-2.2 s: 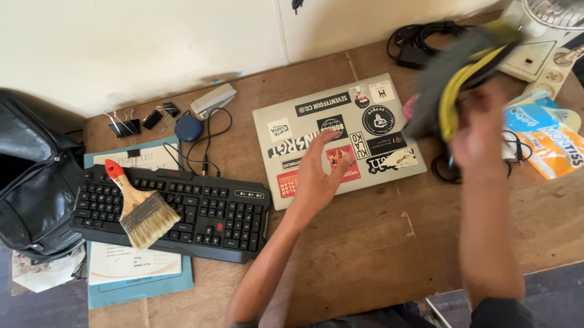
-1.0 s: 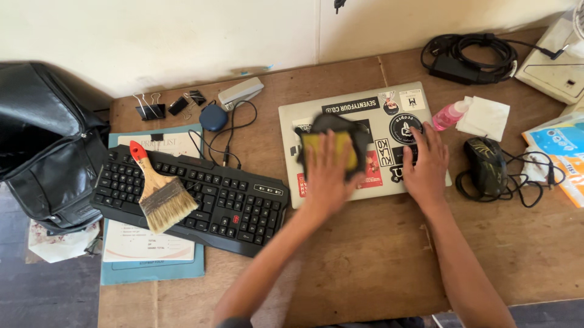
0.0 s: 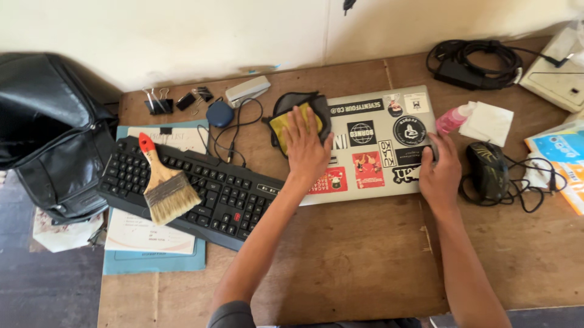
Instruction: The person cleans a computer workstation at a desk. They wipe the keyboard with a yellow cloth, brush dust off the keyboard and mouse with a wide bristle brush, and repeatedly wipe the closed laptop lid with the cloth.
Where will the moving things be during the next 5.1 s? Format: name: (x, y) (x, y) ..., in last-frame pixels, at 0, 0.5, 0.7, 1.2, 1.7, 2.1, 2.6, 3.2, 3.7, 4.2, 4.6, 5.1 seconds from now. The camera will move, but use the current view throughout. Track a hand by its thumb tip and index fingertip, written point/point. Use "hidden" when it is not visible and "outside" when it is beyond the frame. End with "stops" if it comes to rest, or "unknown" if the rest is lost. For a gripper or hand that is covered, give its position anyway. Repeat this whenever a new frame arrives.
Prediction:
yellow and grey cloth: (298, 123) (420, 141) (394, 97) (385, 179) (428, 158) (310, 168) (402, 136) (409, 117) (327, 100) (372, 98) (350, 104) (332, 174)
left hand: (333, 135)/(308, 107) (426, 176)/(434, 142) (415, 121)/(409, 87) (388, 220)/(405, 182) (432, 199)/(452, 159) (338, 200)/(326, 160) (421, 169)/(417, 134) (422, 151)/(423, 116) (353, 115)/(336, 90) (397, 119)/(386, 88) (370, 126)/(364, 94) (361, 202)/(345, 165)
right hand: (427, 147)/(431, 133) (494, 144)/(456, 127) (494, 142)/(450, 127) (502, 138)/(444, 130) (503, 134)/(447, 127) (458, 140)/(439, 132) (475, 141)/(443, 129) (469, 142)/(449, 130) (413, 149)/(435, 126) stops

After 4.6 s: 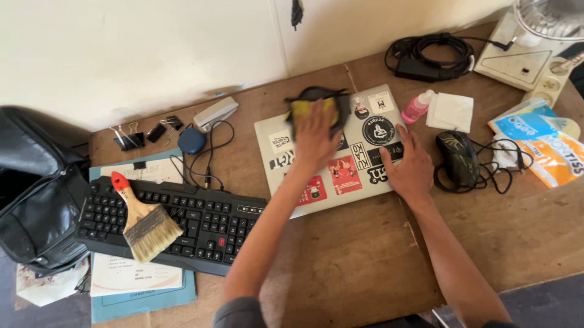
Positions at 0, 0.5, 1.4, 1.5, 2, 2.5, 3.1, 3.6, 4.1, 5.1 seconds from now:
yellow and grey cloth: (318, 113) (308, 185) (295, 159) (284, 142) (357, 177) (354, 168) (315, 179) (298, 193) (265, 132) (266, 152)
left hand: (340, 132)/(329, 102) (339, 209)/(318, 175) (326, 176)/(308, 148) (314, 155)/(294, 130) (381, 212)/(373, 173) (379, 204)/(370, 163) (277, 228)/(253, 188) (276, 221)/(251, 190) (249, 157)/(229, 139) (282, 168)/(265, 145)
right hand: (382, 151)/(400, 126) (383, 150)/(401, 125) (384, 148)/(397, 129) (384, 149)/(398, 130) (437, 135)/(404, 121) (417, 141)/(407, 121) (307, 208)/(309, 171) (299, 222)/(292, 188) (260, 149)/(257, 120) (290, 176)/(282, 145)

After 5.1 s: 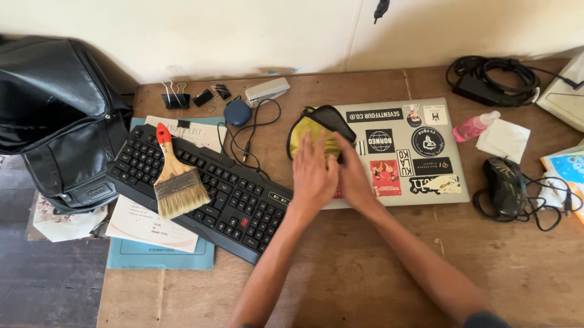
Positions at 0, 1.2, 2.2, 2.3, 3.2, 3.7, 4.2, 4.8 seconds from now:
yellow and grey cloth: (319, 137) (329, 171) (331, 170) (332, 171) (348, 174) (339, 113) (313, 116) (321, 116)
left hand: (333, 156)/(320, 130) (371, 212)/(333, 171) (354, 188)/(331, 167) (356, 190)/(331, 162) (367, 198)/(356, 163) (362, 125)/(346, 98) (335, 124)/(314, 102) (342, 123)/(325, 99)
right hand: (339, 166)/(337, 133) (387, 160)/(387, 142) (388, 160)/(388, 142) (388, 160)/(388, 142) (389, 160)/(390, 141) (390, 160)/(403, 135) stops

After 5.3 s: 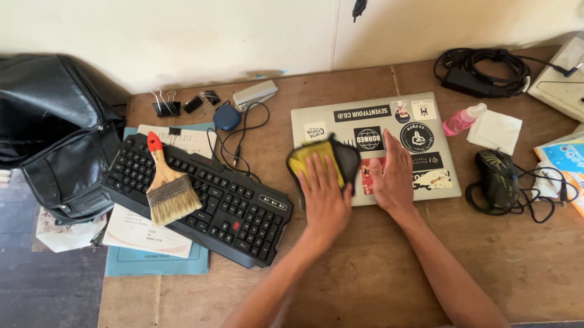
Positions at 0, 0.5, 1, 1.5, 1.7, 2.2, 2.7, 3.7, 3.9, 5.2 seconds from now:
yellow and grey cloth: (322, 167) (306, 120) (312, 169) (304, 119) (312, 134) (325, 174) (420, 163) (419, 125) (402, 102) (410, 172)
left hand: (351, 185)/(324, 156) (333, 126)/(305, 103) (345, 183)/(308, 154) (330, 124)/(301, 104) (340, 146)/(313, 119) (350, 196)/(329, 163) (435, 195)/(436, 156) (424, 153)/(427, 117) (418, 123)/(414, 90) (419, 204)/(427, 167)
right hand: (373, 158)/(388, 131) (373, 159)/(386, 132) (373, 158)/(387, 130) (375, 158)/(388, 131) (379, 157)/(386, 133) (428, 154)/(426, 140) (485, 160)/(453, 142) (504, 164)/(467, 137) stops

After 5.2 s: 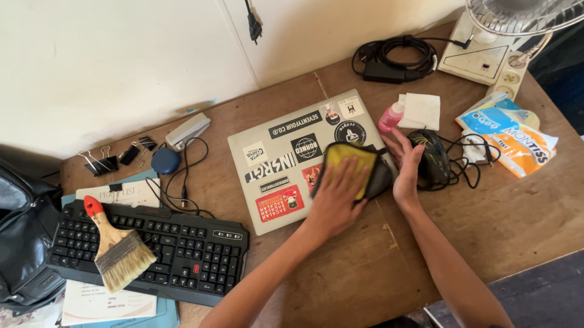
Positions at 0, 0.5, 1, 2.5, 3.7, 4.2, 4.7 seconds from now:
yellow and grey cloth: (351, 173) (315, 184) (338, 121) (331, 114) (287, 145) (273, 194) (247, 148)
left hand: (366, 202)/(364, 165) (341, 206)/(323, 169) (360, 137)/(344, 107) (351, 127)/(335, 98) (311, 162)/(288, 133) (308, 210)/(273, 182) (275, 154)/(243, 133)
right hand: (423, 148)/(392, 129) (415, 150)/(388, 131) (412, 152)/(390, 132) (343, 172)/(355, 144) (350, 171)/(359, 146) (342, 177)/(354, 149) (331, 186)/(337, 161)

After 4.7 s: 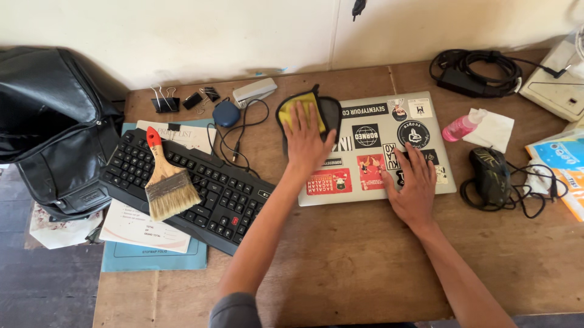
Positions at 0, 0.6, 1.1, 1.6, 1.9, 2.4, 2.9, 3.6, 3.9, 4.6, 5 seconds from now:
yellow and grey cloth: (308, 118) (325, 176) (309, 117) (330, 174) (326, 174) (385, 164) (365, 165) (413, 109) (425, 170) (415, 143) (369, 174)
left hand: (334, 131)/(309, 103) (351, 199)/(328, 163) (335, 125)/(310, 99) (354, 195)/(334, 160) (354, 191)/(330, 158) (406, 192)/(394, 152) (386, 191)/(374, 150) (430, 133)/(424, 99) (433, 201)/(442, 163) (429, 168)/(427, 132) (383, 200)/(381, 164)
right hand: (384, 174)/(397, 151) (383, 175)/(397, 152) (410, 167)/(426, 148) (426, 162)/(441, 144) (460, 158)/(445, 142) (475, 163)/(447, 144) (486, 169)/(451, 147) (490, 170)/(471, 143) stops

